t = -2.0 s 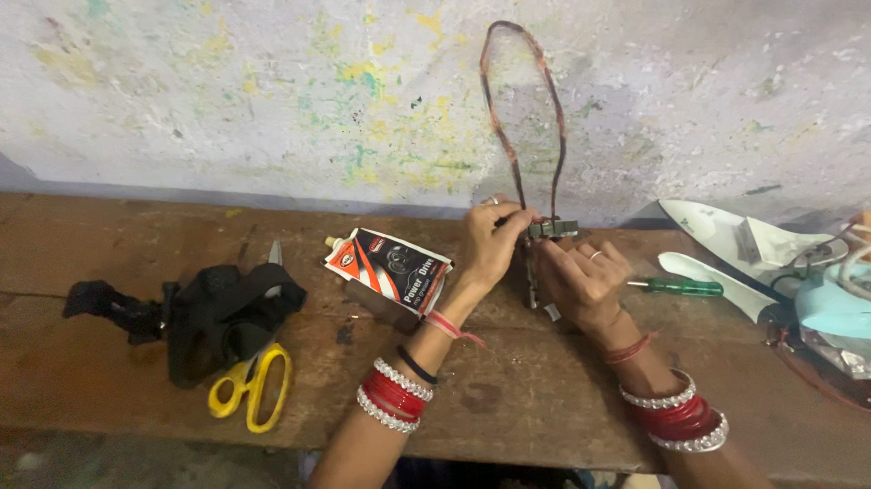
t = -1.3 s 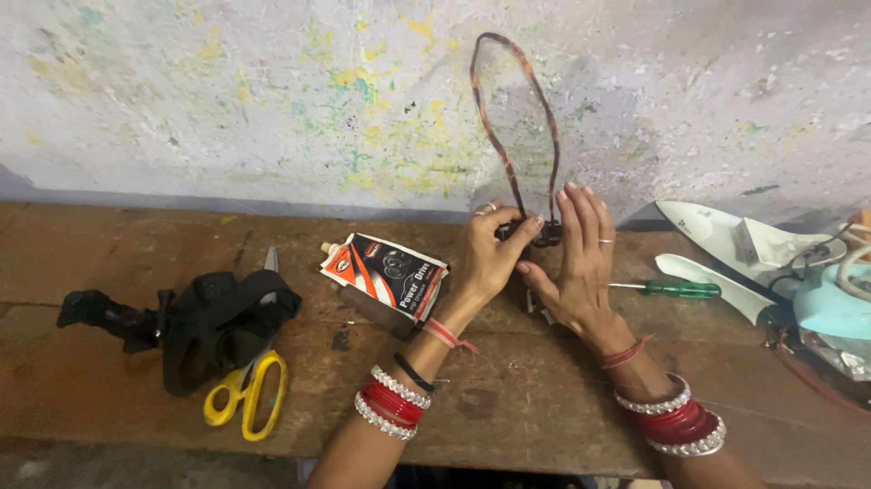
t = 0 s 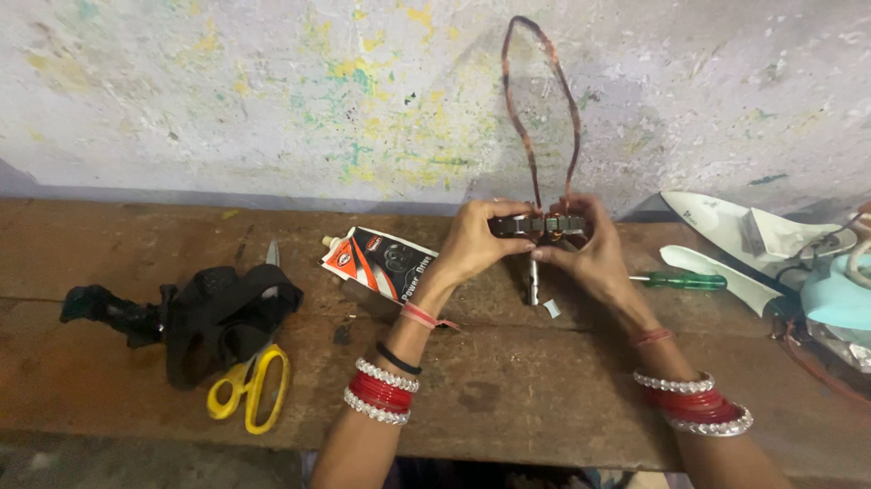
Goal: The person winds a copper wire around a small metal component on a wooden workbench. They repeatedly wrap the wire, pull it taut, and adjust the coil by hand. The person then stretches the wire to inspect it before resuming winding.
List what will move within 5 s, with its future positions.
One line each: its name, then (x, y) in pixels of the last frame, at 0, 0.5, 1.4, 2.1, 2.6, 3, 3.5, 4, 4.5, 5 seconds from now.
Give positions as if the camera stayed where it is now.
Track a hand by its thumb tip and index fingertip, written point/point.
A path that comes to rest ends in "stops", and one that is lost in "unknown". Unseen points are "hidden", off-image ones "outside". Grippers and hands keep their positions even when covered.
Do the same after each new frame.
copper wire coil: (574, 117) (559, 118) (535, 123) (551, 111) (547, 112) (555, 107) (545, 111) (558, 120) (554, 116) (584, 115)
left hand: (533, 250)/(536, 211) (513, 247)/(515, 211) (518, 238)/(524, 215) (522, 235)/(528, 217) (515, 212)/(522, 213) (516, 210)/(521, 217) (513, 211)/(520, 209) (534, 239)/(529, 226) (533, 219)/(537, 194) (551, 218)/(544, 210)
right hand: (535, 255)/(562, 200) (533, 243)/(545, 213) (539, 251)/(539, 238) (532, 242)/(538, 234) (532, 250)/(529, 238) (532, 248)/(532, 237) (534, 249)/(533, 236) (527, 252)/(535, 236) (542, 240)/(554, 241) (567, 230)/(557, 244)

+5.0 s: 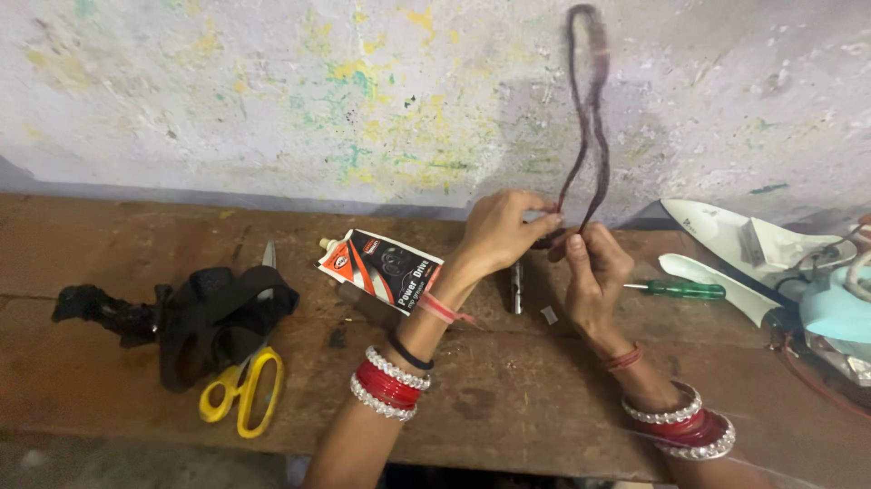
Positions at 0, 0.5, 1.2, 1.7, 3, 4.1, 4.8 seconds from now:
copper wire coil: (593, 120) (562, 126) (543, 138) (536, 127) (562, 122) (529, 124) (511, 123)
left hand: (556, 222)/(550, 214) (542, 215)/(538, 214) (536, 208)/(534, 212) (532, 208)/(531, 212) (534, 215)/(532, 214) (528, 207)/(529, 208) (526, 209)/(527, 212)
right hand: (573, 235)/(562, 249) (543, 249)/(550, 242) (532, 265)/(532, 253) (540, 250)/(550, 250) (550, 228)/(554, 224) (547, 219)/(550, 219) (537, 242)/(543, 229)

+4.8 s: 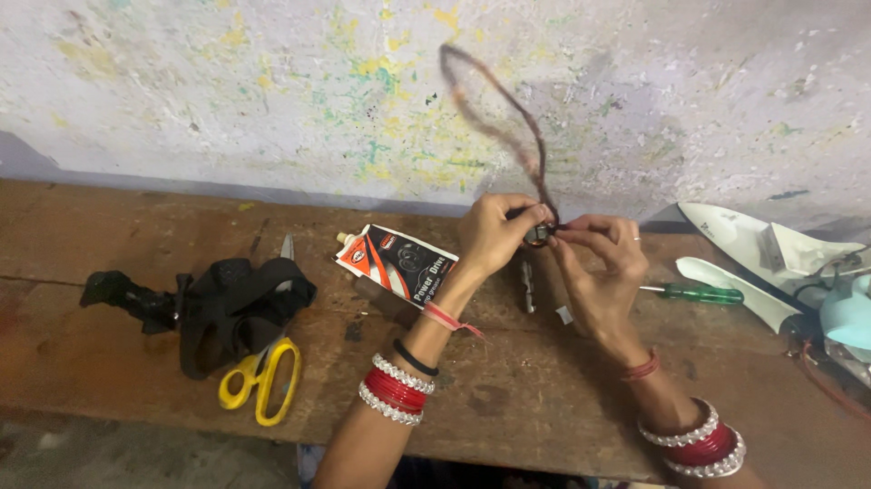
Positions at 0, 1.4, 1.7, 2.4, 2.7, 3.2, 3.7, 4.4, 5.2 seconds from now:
copper wire coil: (531, 125) (530, 134) (507, 143) (500, 138) (506, 135) (505, 141) (504, 142) (502, 144) (477, 161)
right hand: (555, 244)/(561, 232) (564, 204)/(565, 203) (565, 196)/(559, 190) (554, 228)/(562, 220) (565, 235)/(566, 229) (574, 221)/(569, 217) (554, 236)/(562, 224) (563, 220)/(570, 214) (554, 244)/(558, 204)

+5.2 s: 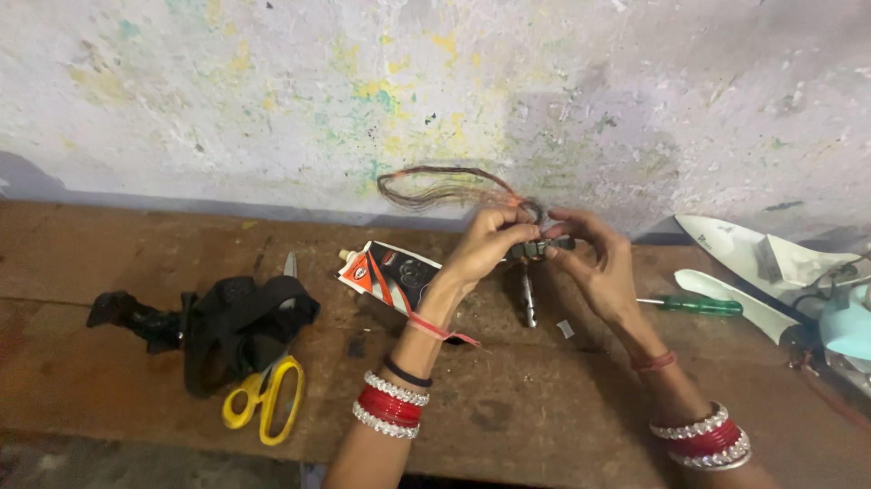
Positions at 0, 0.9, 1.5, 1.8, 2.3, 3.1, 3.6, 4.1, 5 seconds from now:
copper wire coil: (474, 174) (472, 191) (482, 184) (483, 188) (477, 172) (467, 171) (460, 165) (469, 183) (459, 181)
left hand: (534, 231)/(540, 235) (448, 178)/(457, 173) (524, 239)/(527, 228) (535, 241)/(533, 232) (532, 240)/(528, 234) (534, 258)/(537, 247) (544, 263)/(544, 248) (530, 274)/(547, 222) (539, 266)/(544, 251)
right hand: (550, 255)/(554, 215) (555, 251)/(557, 239) (561, 254)/(567, 229) (546, 260)/(556, 255) (545, 262)/(549, 256) (545, 262)/(552, 256) (541, 258)/(546, 238) (537, 259)/(561, 245) (535, 262)/(555, 236)

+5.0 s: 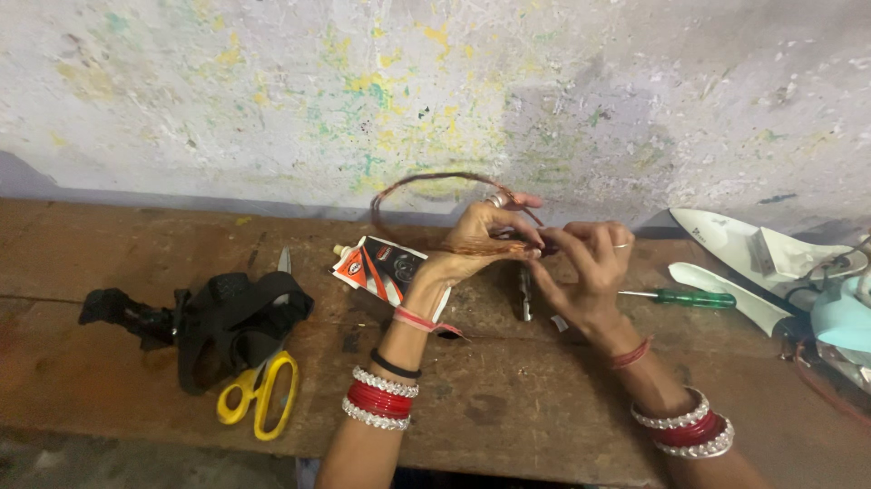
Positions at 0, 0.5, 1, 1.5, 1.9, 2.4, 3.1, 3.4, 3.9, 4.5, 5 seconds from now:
copper wire coil: (452, 175) (448, 176) (453, 183) (460, 155) (441, 150) (434, 152) (437, 164) (439, 181) (434, 185) (430, 182) (423, 189)
left hand: (532, 261)/(537, 246) (519, 229)/(536, 194) (524, 245)/(543, 231) (538, 232)/(551, 213) (524, 221)/(528, 209) (519, 221)/(522, 212) (516, 221)/(518, 215) (516, 217)/(502, 205) (513, 216)/(509, 202) (515, 215)/(510, 203) (513, 221)/(516, 212)
right hand: (528, 257)/(548, 231) (536, 263)/(538, 255) (571, 244)/(568, 234) (578, 240)/(579, 236) (532, 286)/(524, 274) (520, 287)/(510, 277) (515, 282)/(531, 281) (539, 252)/(555, 259) (531, 262)/(541, 270) (519, 274)/(543, 294) (561, 272)/(570, 239)

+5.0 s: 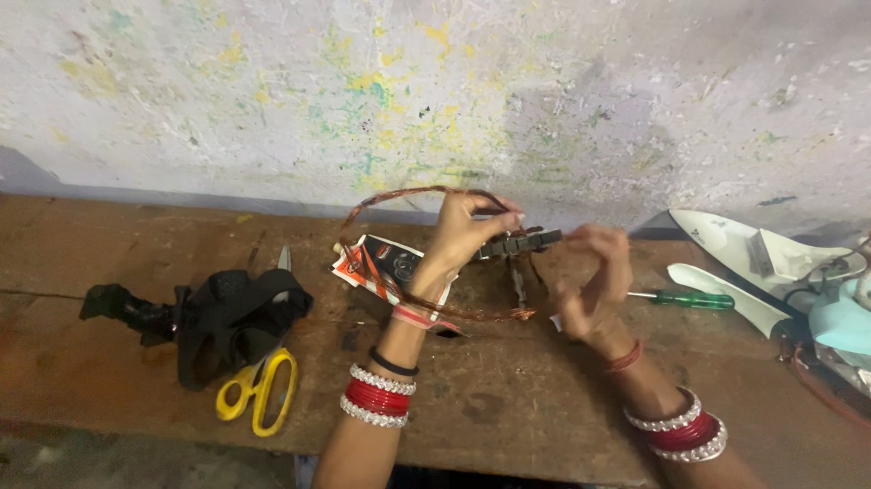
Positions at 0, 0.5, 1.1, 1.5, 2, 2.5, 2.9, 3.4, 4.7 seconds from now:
copper wire coil: (425, 189) (430, 195) (443, 207) (476, 150) (482, 151) (493, 130) (496, 117) (481, 132) (507, 139)
left hand: (515, 221)/(518, 212) (528, 218)/(529, 216) (530, 247)/(541, 203) (527, 247)/(538, 223) (535, 245)/(548, 231) (540, 275)/(547, 244) (541, 255)/(527, 240) (526, 256)/(521, 239) (533, 260)/(536, 248)
right hand: (563, 272)/(572, 240) (545, 242)/(541, 229) (543, 241)/(544, 230) (558, 231)/(558, 238) (569, 231)/(559, 242) (558, 252)/(557, 253) (551, 247)/(554, 252) (548, 267)/(546, 233) (545, 272)/(557, 251)

